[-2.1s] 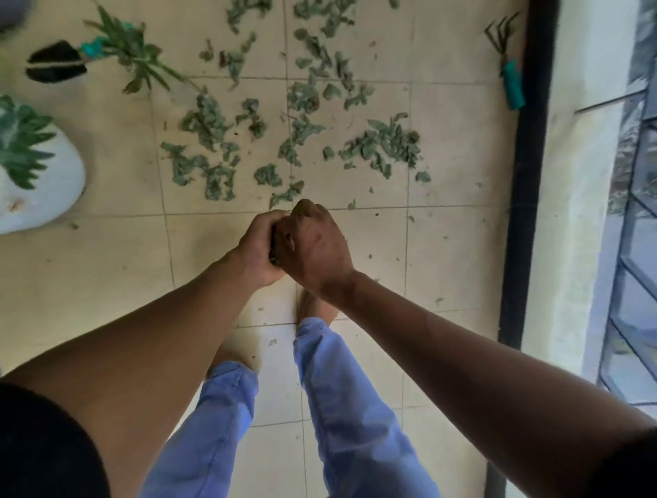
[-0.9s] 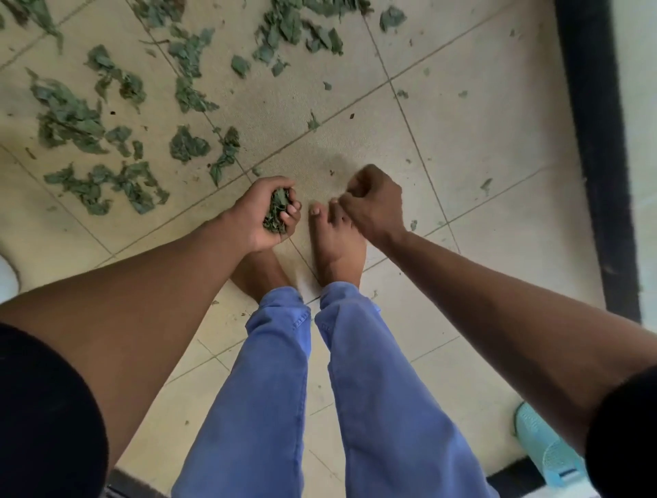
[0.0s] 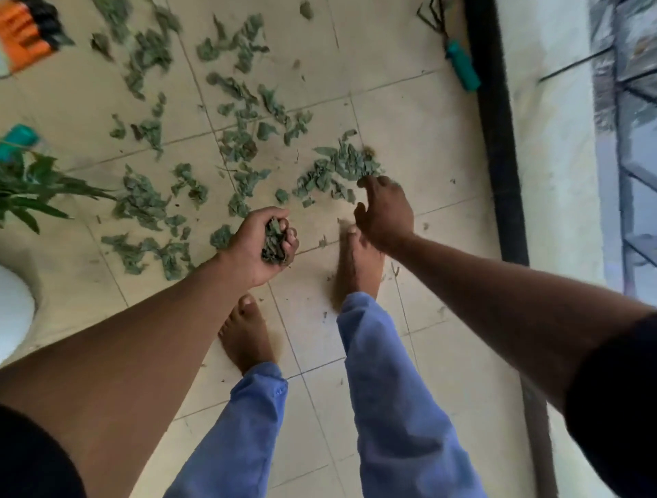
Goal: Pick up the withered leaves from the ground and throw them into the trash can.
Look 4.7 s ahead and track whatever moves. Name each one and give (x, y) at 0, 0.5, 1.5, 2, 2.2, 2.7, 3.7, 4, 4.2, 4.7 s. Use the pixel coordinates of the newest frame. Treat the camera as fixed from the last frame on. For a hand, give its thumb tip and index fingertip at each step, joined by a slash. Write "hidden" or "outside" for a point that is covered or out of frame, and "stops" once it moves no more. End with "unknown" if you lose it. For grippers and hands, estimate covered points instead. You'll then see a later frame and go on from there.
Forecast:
handful of withered leaves: (274, 240) (306, 245) (286, 214) (299, 218) (297, 225) (294, 235) (292, 244) (285, 235) (265, 223) (264, 220)
green and brown leaf clump: (359, 161) (351, 166) (295, 212) hidden hidden hidden hidden hidden hidden hidden
clump of withered leaves: (321, 175) (321, 175) (321, 175) (321, 175) (321, 175) (323, 178) (342, 179) (292, 209) hidden hidden
left hand: (287, 216)/(280, 227) (316, 225)/(311, 233) (291, 180)/(307, 193) (308, 192)/(304, 201) (308, 200)/(303, 209) (305, 211)/(301, 220) (300, 218)/(297, 229) (287, 210)/(294, 213) (277, 195)/(283, 204) (274, 198)/(283, 203)
right hand: (364, 207)/(361, 183) (368, 170)/(359, 163) (301, 208)/(297, 209) (344, 191)/(341, 175) (385, 204)/(387, 181) (333, 209)/(327, 145) (354, 172)/(351, 169) (295, 209)/(294, 206) (283, 222)/(272, 220) (275, 220)/(267, 213)

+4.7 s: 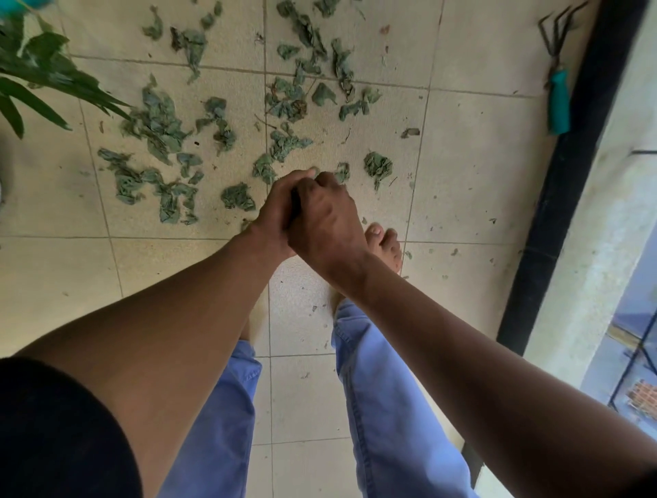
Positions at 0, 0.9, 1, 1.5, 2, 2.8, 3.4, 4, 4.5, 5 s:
handful of withered leaves: (296, 203) (307, 216) (307, 218) (305, 227) (291, 234) (279, 243) (206, 228) (114, 283) (53, 425) outside
small clump of withered leaves: (378, 166) (378, 166) (378, 166) (355, 175) (334, 187) (293, 211) hidden hidden hidden hidden
left hand: (314, 182)/(324, 193) (326, 187)/(316, 196) (325, 188)/(316, 198) (321, 197)/(312, 207) (301, 206)/(291, 216) (276, 223)/(269, 231) (87, 228)/(92, 251) outside outside outside
right hand: (307, 208)/(301, 197) (395, 171)/(401, 141) (405, 165)/(407, 131) (350, 198)/(360, 165) (342, 196)/(308, 167) (316, 206)/(309, 204) (115, 285)/(82, 277) outside outside outside

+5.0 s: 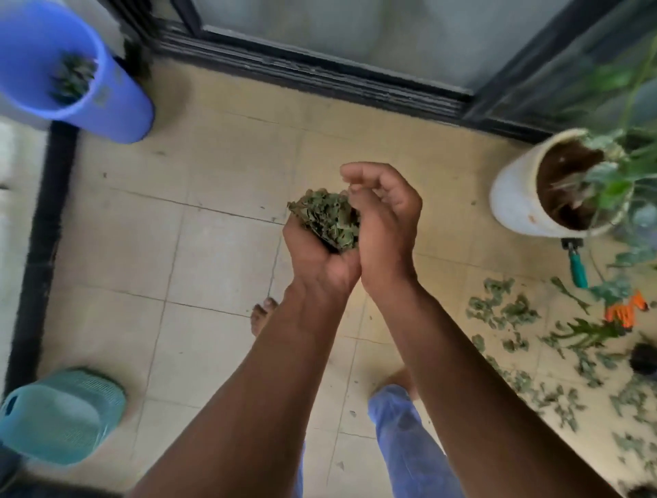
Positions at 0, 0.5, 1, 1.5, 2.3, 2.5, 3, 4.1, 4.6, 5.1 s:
handful of withered leaves: (328, 218) (151, 148) (59, 68) (79, 79) (79, 79) (79, 79) hidden hidden hidden hidden
handful of withered leaves: hidden hidden hidden hidden hidden hidden (392, 263) (375, 303) (404, 334) (425, 352)
left hand: (328, 202)/(348, 196) (6, 110)/(42, 91) outside outside (246, 261)/(259, 261) (295, 291)/(303, 294) (368, 293)/(370, 295) (361, 297)/(373, 303) (402, 322)/(407, 332) (423, 340)/(428, 350)
right hand: (356, 200)/(344, 174) (64, 68)/(38, 66) outside outside (297, 256)/(292, 257) (337, 295)/(333, 293) (397, 286)/(402, 274) (370, 305)/(367, 305) (435, 352)/(439, 335) (467, 367)/(466, 349)

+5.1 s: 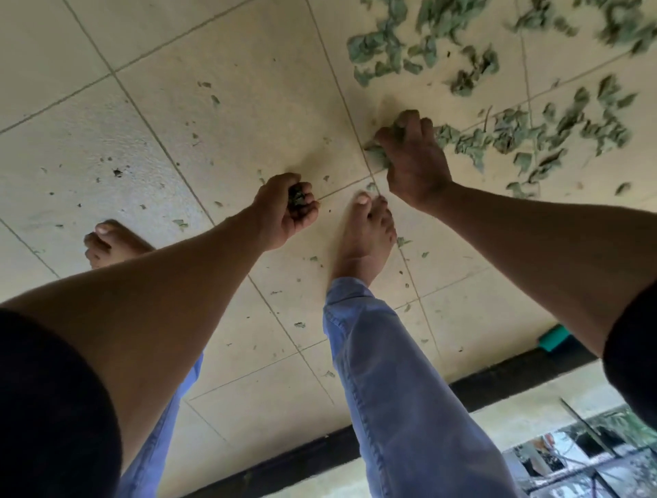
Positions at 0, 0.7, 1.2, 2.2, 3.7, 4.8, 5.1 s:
handful of withered leaves: (297, 200) (377, 184) (397, 177) (353, 178) (320, 207) (451, 163) (427, 180)
small clump of withered leaves: (382, 150) (379, 183) hidden hidden hidden hidden hidden
left hand: (299, 181)/(306, 192) (364, 177)/(385, 183) (387, 156)/(409, 166) (354, 160)/(367, 174) (329, 191)/(331, 203) (457, 145)/(457, 160) (425, 165)/(437, 175)
right hand: (401, 169)/(386, 141) (374, 191)/(373, 188) (460, 197)/(451, 177) (403, 199)/(393, 186) (397, 244)/(405, 239) (511, 201)/(516, 186) (461, 180)/(491, 167)

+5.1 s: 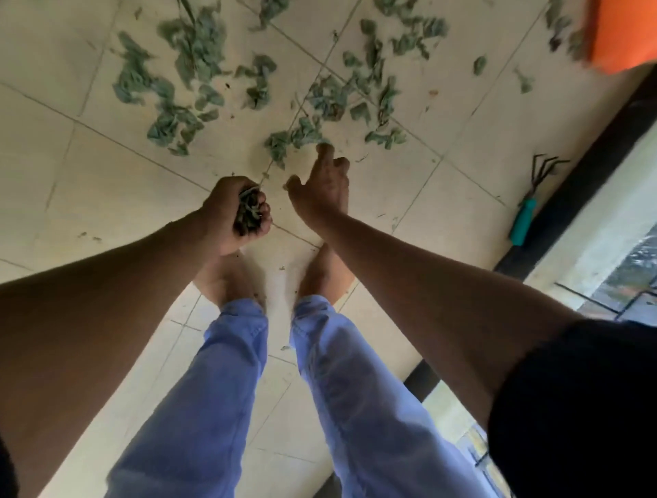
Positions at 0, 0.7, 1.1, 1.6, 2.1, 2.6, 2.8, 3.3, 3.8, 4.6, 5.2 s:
handful of withered leaves: (247, 211) (229, 194) (239, 192) (218, 165) (215, 167) (216, 161) (220, 167) (226, 183) (201, 193) (199, 206) (171, 201)
clump of withered leaves: (294, 139) (281, 137) (277, 154) hidden hidden hidden hidden hidden hidden hidden hidden
small clump of withered leaves: (258, 81) (258, 81) (258, 81) (258, 81) (258, 81) (258, 81) (246, 82) (262, 116) hidden hidden hidden
left hand: (253, 191)/(255, 200) (234, 178)/(235, 183) (239, 181)/(249, 181) (229, 147)/(239, 150) (224, 144)/(223, 151) (217, 144)/(218, 144) (220, 151)/(222, 153) (225, 169)/(231, 170) (207, 172)/(204, 178) (200, 183)/(197, 194) (180, 178)/(185, 178)
right hand: (293, 180)/(316, 150) (298, 151)/(284, 131) (283, 154)/(269, 156) (224, 175)/(213, 148) (234, 162)/(232, 163) (256, 95)/(245, 61) (248, 88)/(236, 47) (269, 113)/(262, 118) (209, 179)/(210, 191) (261, 150)/(254, 149) (176, 195)/(173, 196)

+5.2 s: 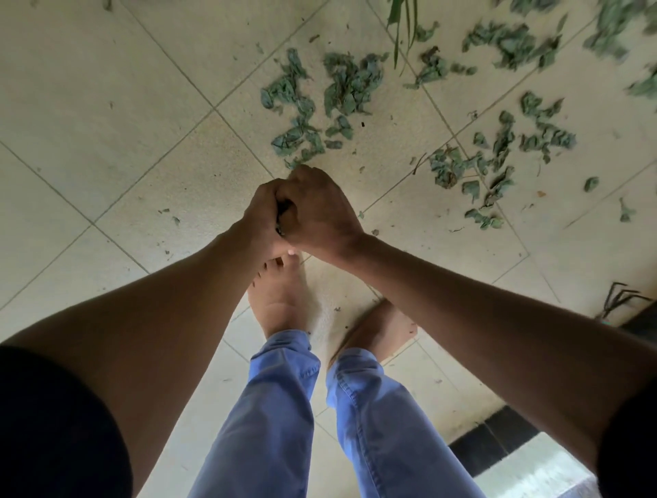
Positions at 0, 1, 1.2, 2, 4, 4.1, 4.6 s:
handful of withered leaves: (282, 214) (276, 230) (288, 229) (271, 203) (268, 193) (264, 195) (251, 200)
clump of withered leaves: (298, 142) (309, 191) (303, 216) hidden hidden hidden hidden
left hand: (296, 194)/(302, 196) (285, 205)/(287, 212) (302, 205)/(307, 213) (278, 180)/(269, 188) (259, 243)/(258, 240) (253, 236)/(248, 231) (267, 257)/(261, 248)
right hand: (295, 212)/(287, 210) (301, 203)/(297, 191) (300, 226)/(289, 216) (341, 168)/(312, 118) (256, 161)/(258, 159) (268, 136)/(269, 124) (294, 117)/(262, 91)

